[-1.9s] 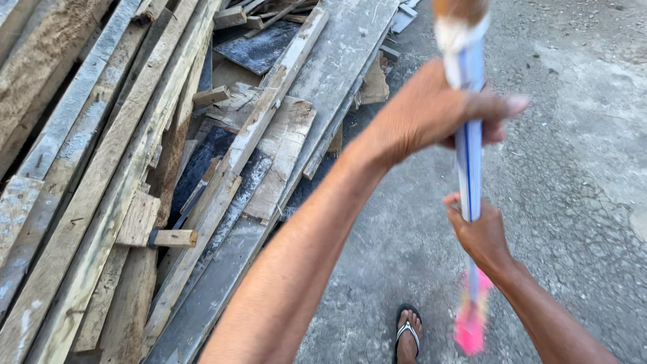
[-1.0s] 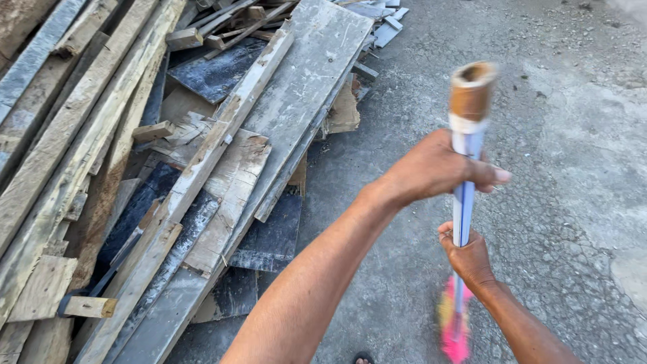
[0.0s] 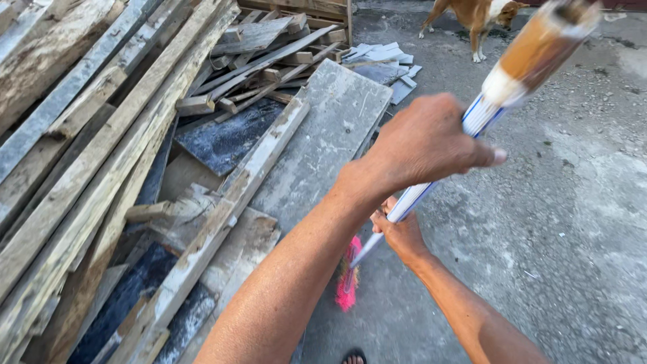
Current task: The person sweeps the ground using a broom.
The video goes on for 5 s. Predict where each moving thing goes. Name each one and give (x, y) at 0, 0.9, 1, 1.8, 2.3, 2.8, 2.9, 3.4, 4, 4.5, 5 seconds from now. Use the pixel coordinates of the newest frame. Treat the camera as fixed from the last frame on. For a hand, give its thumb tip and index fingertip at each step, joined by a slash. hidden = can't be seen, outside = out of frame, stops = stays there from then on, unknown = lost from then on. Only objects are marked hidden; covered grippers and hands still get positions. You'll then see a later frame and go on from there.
broom with blue-striped white handle and pink bristles: (402, 207) (425, 140) (429, 146) (518, 105) (484, 125) (512, 120) (507, 94) (512, 19) (491, 65) (481, 24) (506, 32)
left hand: (501, 161)/(458, 164) (528, 54)/(484, 75) (529, 83)/(491, 90) outside/(555, 19) (570, 78)/(538, 82) (528, 45)/(518, 57) (517, 8)/(507, 26) outside/(501, 9) outside/(492, 3) outside outside
right hand: (370, 212)/(372, 211) (394, 160)/(394, 160) (400, 164)/(400, 158) (484, 137)/(481, 134) (449, 144)/(450, 138) (498, 148)/(498, 147) (494, 127)/(493, 126) (437, 85)/(436, 85) (485, 96)/(483, 95) (455, 52)/(454, 52) (478, 65)/(476, 66)

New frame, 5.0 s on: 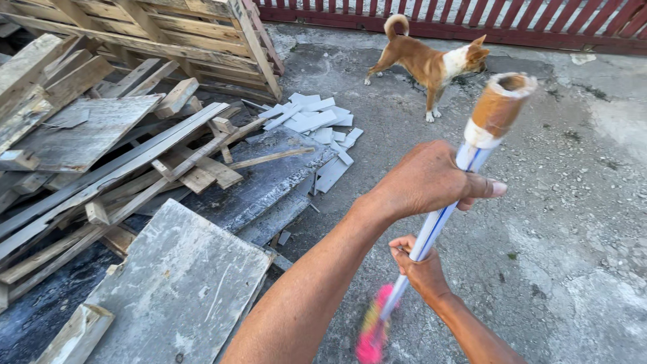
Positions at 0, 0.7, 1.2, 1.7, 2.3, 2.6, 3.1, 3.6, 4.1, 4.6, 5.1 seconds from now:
broom with blue-striped white handle and pink bristles: (424, 243) (391, 184) (393, 159) (399, 139) (397, 130) (421, 145) (416, 66) (452, 91) (469, 75) (419, 25) (449, 42)
left hand: (499, 195)/(463, 204) (478, 115)/(441, 129) (435, 101)/(417, 110) (392, 41)/(386, 59) (417, 65)/(405, 75) (415, 72)/(411, 84) outside/(447, 4) (484, 34)/(472, 40) outside/(478, 2) outside outside
right hand: (392, 252)/(391, 250) (363, 198)/(362, 190) (373, 183)/(373, 180) (398, 169)/(395, 164) (385, 158)/(383, 157) (423, 171)/(419, 169) (390, 96)/(389, 93) (430, 124)/(429, 123) (453, 109)/(450, 109) (401, 45)/(402, 39) (445, 76)/(443, 77)

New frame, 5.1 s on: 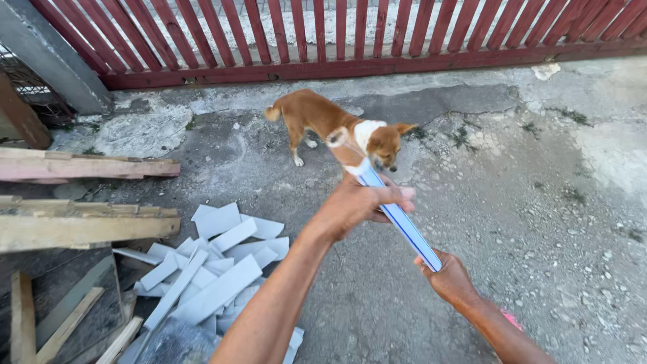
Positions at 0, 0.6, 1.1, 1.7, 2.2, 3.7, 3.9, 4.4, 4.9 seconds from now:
broom with blue-striped white handle and pink bristles: (425, 253) (376, 135) (411, 149) (466, 127) (533, 113) (585, 178) (603, 227) outside (620, 223)
left hand: (411, 195)/(407, 198) (397, 122)/(380, 119) (413, 61)/(404, 79) (539, 72)/(505, 83) (592, 5)/(561, 26) outside outside outside outside
right hand: (421, 266)/(417, 262) (324, 159)/(335, 144) (400, 178)/(395, 175) (432, 154)/(431, 146) (501, 148)/(496, 144) (514, 196)/(516, 200) (539, 243)/(538, 236) (592, 211)/(586, 205) (552, 235)/(553, 235)

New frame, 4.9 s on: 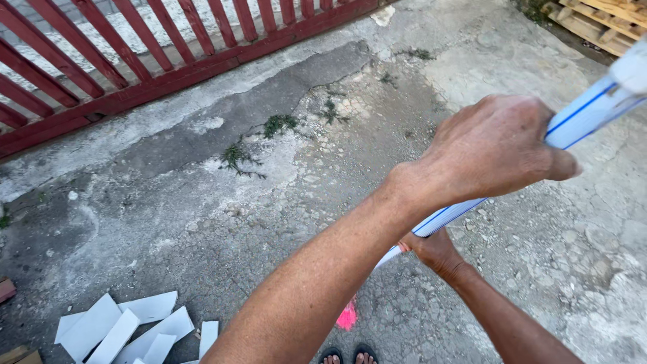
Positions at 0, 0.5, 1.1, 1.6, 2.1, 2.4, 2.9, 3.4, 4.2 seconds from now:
broom with blue-striped white handle and pink bristles: (432, 223) (489, 188) (396, 136) (422, 59) (426, 75) (459, 58) (553, 5) (479, 42) outside
left hand: (569, 170)/(530, 161) (510, 107)/(491, 115) (465, 81)/(455, 78) outside (485, 8)/(485, 4) outside outside outside outside
right hand: (396, 233)/(398, 230) (466, 199)/(462, 193) (373, 155)/(377, 154) (410, 98)/(411, 91) (401, 107)/(404, 93) (435, 99)/(433, 99) (423, 67)/(423, 62) (452, 81)/(450, 76) (458, 35)/(460, 31)

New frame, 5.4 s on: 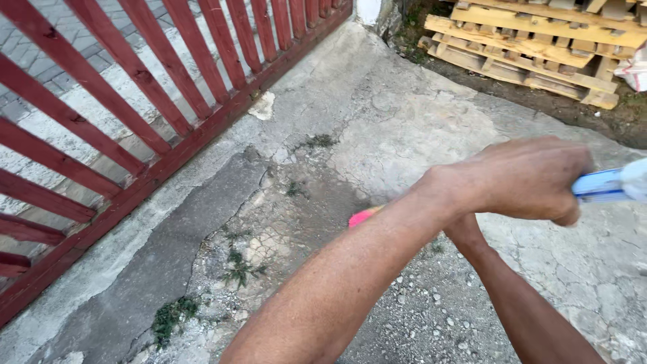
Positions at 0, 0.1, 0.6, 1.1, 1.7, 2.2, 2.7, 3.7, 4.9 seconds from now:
broom with blue-striped white handle and pink bristles: (594, 186) (476, 214) (520, 170) (630, 212) outside (624, 255) outside outside outside
left hand: (561, 202)/(559, 202) (584, 206)/(579, 200) outside (627, 242)/(626, 231) outside outside outside unknown
right hand: (427, 205)/(430, 192) (440, 215)/(443, 209) (467, 167)/(466, 163) (478, 208)/(475, 205) (542, 184)/(537, 180) (555, 240)/(560, 235) (646, 224)/(642, 225) outside outside

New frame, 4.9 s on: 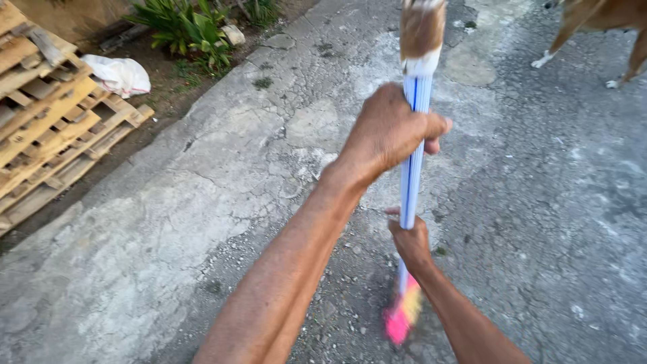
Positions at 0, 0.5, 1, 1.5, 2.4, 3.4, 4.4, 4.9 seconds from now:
broom with blue-striped white handle and pink bristles: (408, 214) (392, 178) (310, 182) (333, 145) (266, 121) (193, 186) (166, 257) (138, 197)
left hand: (446, 128)/(437, 136) (382, 57)/(377, 74) (317, 102)/(312, 110) (308, 41)/(308, 54) (216, 6)/(215, 22) (67, 97)/(70, 112) (54, 231)/(60, 242) (7, 116)/(20, 122)
right hand: (392, 226)/(388, 215) (389, 198)/(384, 189) (306, 202)/(301, 196) (334, 169)/(331, 166) (267, 156)/(260, 152) (213, 213)/(207, 209) (202, 258)/(200, 251) (188, 208)/(190, 206)

